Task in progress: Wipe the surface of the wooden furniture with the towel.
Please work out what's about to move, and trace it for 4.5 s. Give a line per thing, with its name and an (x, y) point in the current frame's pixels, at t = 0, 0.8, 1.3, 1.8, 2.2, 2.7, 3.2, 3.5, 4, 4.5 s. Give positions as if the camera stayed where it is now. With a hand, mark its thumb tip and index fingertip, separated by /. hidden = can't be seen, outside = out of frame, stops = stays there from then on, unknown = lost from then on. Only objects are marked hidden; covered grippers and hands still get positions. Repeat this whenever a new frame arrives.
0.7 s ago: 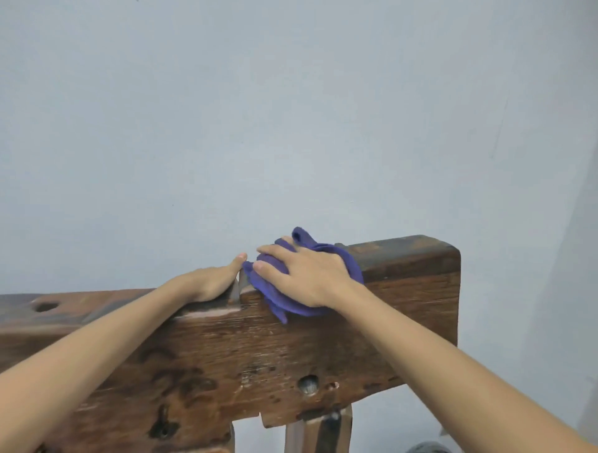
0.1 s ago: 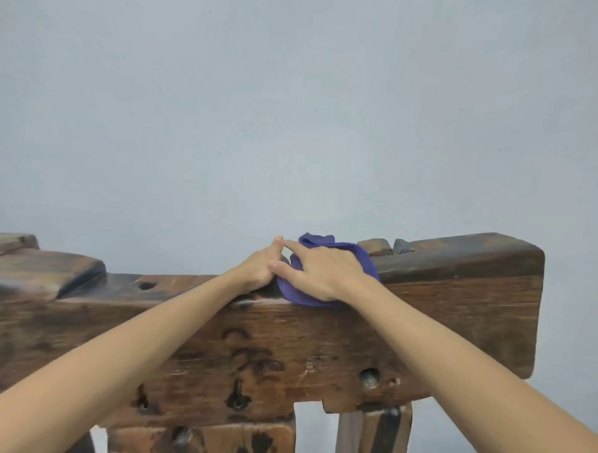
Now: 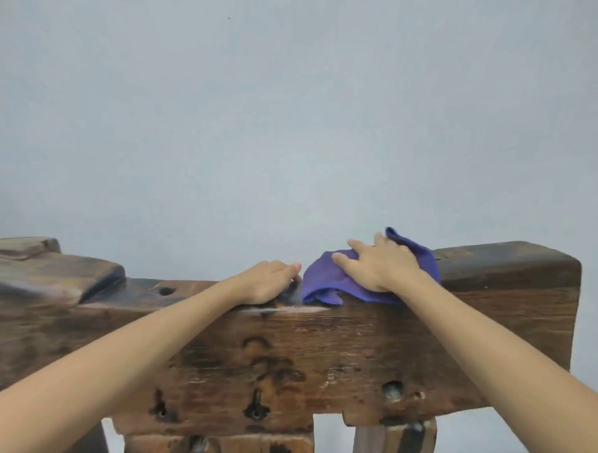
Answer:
purple towel: (364, 273) (212, 291) (274, 300) (55, 282) outside outside (44, 266) (17, 247) outside outside
left hand: (296, 259)/(296, 290) outside outside outside outside outside outside outside outside outside
right hand: (331, 255)/(345, 243) (202, 259)/(214, 253) (266, 283)/(281, 288) (25, 272)/(51, 258) outside outside (32, 255)/(53, 260) outside/(44, 235) outside outside

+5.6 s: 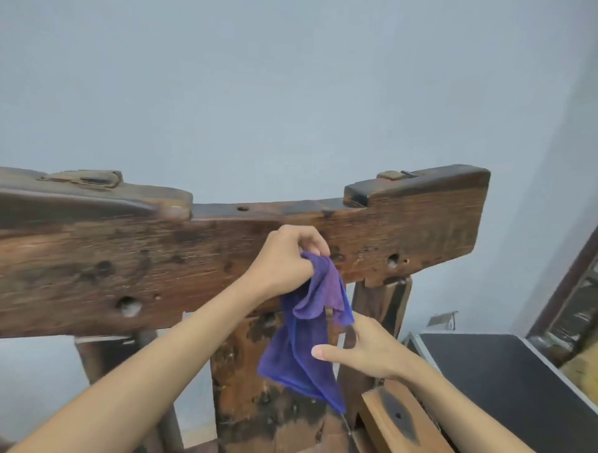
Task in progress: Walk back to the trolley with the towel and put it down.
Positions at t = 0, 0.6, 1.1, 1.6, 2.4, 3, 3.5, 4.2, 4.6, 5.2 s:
purple towel: (306, 332) outside outside outside outside outside outside outside outside hidden
left hand: (301, 261)/(323, 259) outside/(592, 406) outside outside outside outside outside outside outside unknown
right hand: (312, 349)/(310, 327) outside outside unknown

